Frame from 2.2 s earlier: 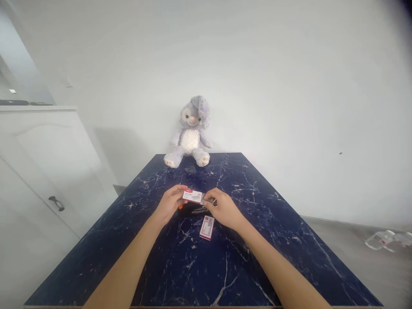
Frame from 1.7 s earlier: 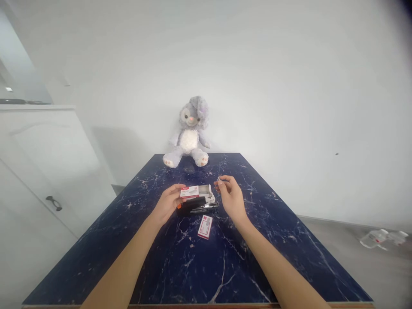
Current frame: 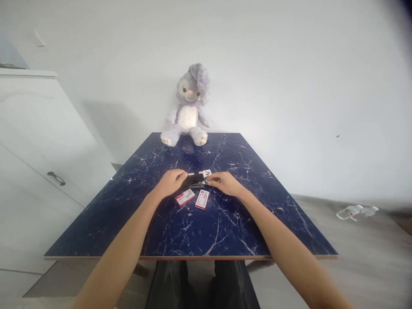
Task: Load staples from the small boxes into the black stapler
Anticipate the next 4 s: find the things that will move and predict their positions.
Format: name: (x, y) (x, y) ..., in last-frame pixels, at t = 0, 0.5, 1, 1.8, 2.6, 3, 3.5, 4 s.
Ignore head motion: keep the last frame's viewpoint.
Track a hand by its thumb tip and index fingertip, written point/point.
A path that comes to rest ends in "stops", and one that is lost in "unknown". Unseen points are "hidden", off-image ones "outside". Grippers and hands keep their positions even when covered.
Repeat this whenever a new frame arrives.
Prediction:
small red and white staple box: (185, 197) (185, 197) (185, 197) (185, 197) (176, 193) (190, 179) (192, 188) (195, 190)
small red and white staple box: (202, 199) (202, 199) (202, 199) (202, 199) (196, 176) (200, 173) (195, 182) (196, 184)
left hand: (187, 174)/(187, 181) (186, 184)/(187, 180) (184, 191)/(182, 188) (189, 177)/(192, 175) (177, 199)/(178, 192) (194, 179)/(192, 178) (195, 186)/(196, 183) (193, 195)/(196, 180)
right hand: (210, 183)/(206, 182) (213, 181)/(210, 178) (206, 189)/(206, 178) (213, 186)/(213, 177) (195, 185)/(202, 178) (198, 174)/(200, 173) (193, 177)/(198, 171) unknown

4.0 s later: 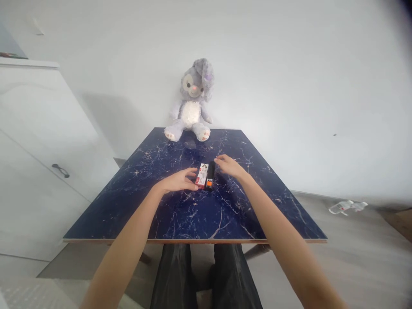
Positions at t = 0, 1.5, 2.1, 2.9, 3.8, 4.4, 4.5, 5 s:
black stapler with orange button: hidden (214, 173) (243, 165) (269, 164) stops
small red and white staple box: (201, 181) (205, 180) (235, 172) (259, 168) stops
small red and white staple box: (202, 176) (205, 175) (236, 167) (260, 164) stops
staple box with black and white end: (203, 168) (205, 168) (234, 161) (256, 158) stops
left hand: (198, 186)/(200, 172) (206, 189)/(206, 169) (237, 181)/(234, 164) (194, 159)/(188, 149) (206, 174)/(201, 163) stops

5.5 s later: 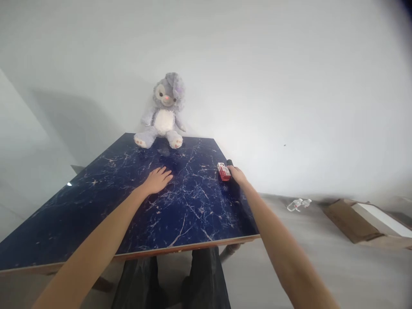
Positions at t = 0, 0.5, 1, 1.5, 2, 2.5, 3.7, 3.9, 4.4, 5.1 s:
black stapler with orange button: (230, 168) (183, 167) (137, 173) (139, 174) (142, 174) (141, 175) (142, 174) (144, 178) stops
small red and white staple box: (224, 175) (177, 177) (122, 180) stops
small red and white staple box: (224, 171) (176, 173) (122, 174) (123, 172) (124, 173) (115, 167) (127, 160) (126, 161) (136, 166) (145, 171)
staple box with black and white end: (221, 166) (174, 167) (127, 168) (132, 166) stops
left hand: (172, 177)/(171, 172) (137, 162)/(141, 156) (118, 168)/(126, 166) (127, 178)/(126, 166) (125, 177)/(125, 168) (120, 168)/(120, 162) (119, 163)/(123, 157) (123, 165)/(125, 159) (131, 168)/(132, 164) (141, 171)/(142, 168)
right hand: (230, 165)/(232, 168) (184, 169)/(187, 166) (141, 171)/(144, 168) (158, 164)/(156, 160) (165, 166)/(161, 164) (158, 173)/(161, 165) (152, 170)/(152, 167) (153, 165)/(151, 167) (168, 164)/(168, 168) (159, 165)/(159, 169)

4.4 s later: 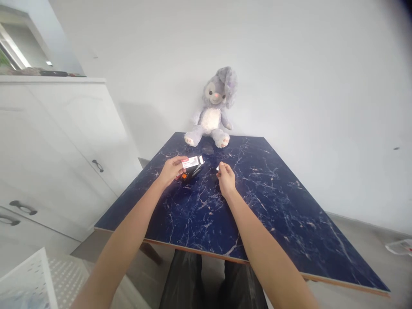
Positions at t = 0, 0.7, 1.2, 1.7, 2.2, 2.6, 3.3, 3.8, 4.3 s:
small red and white staple box: (191, 162) (200, 167) (198, 165) (200, 166) (199, 164) (202, 165) (175, 153) (180, 169) (182, 168)
left hand: (187, 163)/(187, 159) (196, 167)/(196, 164) (191, 164)/(191, 161) (194, 166)/(193, 163) (193, 164)/(191, 162) (194, 164)/(195, 161) (173, 155)/(172, 153) (186, 174)/(186, 163) (191, 183)/(188, 162)
right hand: (221, 162)/(220, 166) (213, 163)/(211, 166) (212, 164)/(210, 165) (212, 164)/(211, 166) (210, 163)/(211, 164) (214, 163)/(212, 162) (207, 172)/(213, 163) (204, 170)/(203, 159) (201, 173)/(204, 157)

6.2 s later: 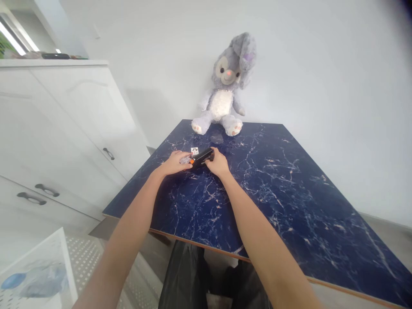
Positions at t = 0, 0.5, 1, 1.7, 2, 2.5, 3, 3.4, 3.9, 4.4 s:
black stapler with orange button: (202, 158) (201, 154) (198, 153) (198, 153) (198, 153) (199, 154) (233, 182) (235, 181) (235, 174) (237, 176)
small red and white staple box: (185, 161) (185, 161) (185, 161) (185, 161) (185, 161) (199, 175) (210, 185) (207, 181) (207, 181) hidden
small red and white staple box: (185, 160) (185, 158) (184, 156) (179, 155) (179, 155) (191, 160) (203, 165) (213, 169) (212, 160) (235, 170)
staple box with black and white end: (194, 151) (194, 151) (194, 151) (194, 151) (194, 151) (194, 148) (231, 171) (233, 174) (235, 166) hidden
left hand: (191, 165)/(192, 154) (192, 158)/(194, 152) (179, 153)/(180, 154) (201, 164)/(192, 172) (170, 146)/(173, 156) (194, 148)/(192, 146) (222, 172)/(231, 170) (211, 158)/(212, 162) (208, 169)/(209, 160) (228, 174)/(232, 164)
right hand: (209, 160)/(210, 148) (205, 162)/(208, 146) (207, 163)/(206, 147) (218, 167)/(224, 167) (211, 175)/(216, 177) (209, 172)/(215, 175) (243, 171)/(237, 164) (239, 185)/(241, 176) (243, 177)/(242, 168) (242, 177)/(239, 167)

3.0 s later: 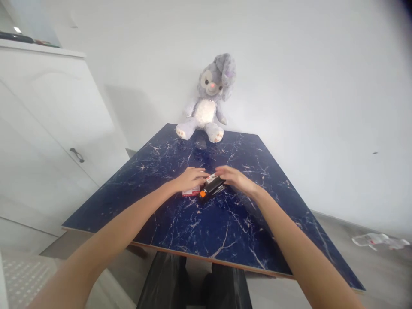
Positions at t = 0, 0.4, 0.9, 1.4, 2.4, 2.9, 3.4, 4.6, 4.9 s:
small red and white staple box: (185, 172) (194, 176) (193, 167) (214, 177) (212, 176) (207, 168) (207, 168) (206, 171) (205, 173)
left hand: (203, 179)/(211, 176) (193, 165)/(194, 169) (189, 175)/(191, 167) (207, 180)/(211, 171) (207, 173)/(205, 172) (200, 165)/(197, 165) (200, 163)/(199, 163) (201, 166)/(202, 165) (200, 168)/(202, 167)
right hand: (222, 178)/(216, 171) (217, 191)/(220, 183) (222, 183)/(221, 175) (220, 183)/(218, 174) (221, 184)/(223, 164) (226, 180)/(223, 173) (228, 179)/(223, 175) (227, 179)/(222, 175) (225, 180)/(222, 177)

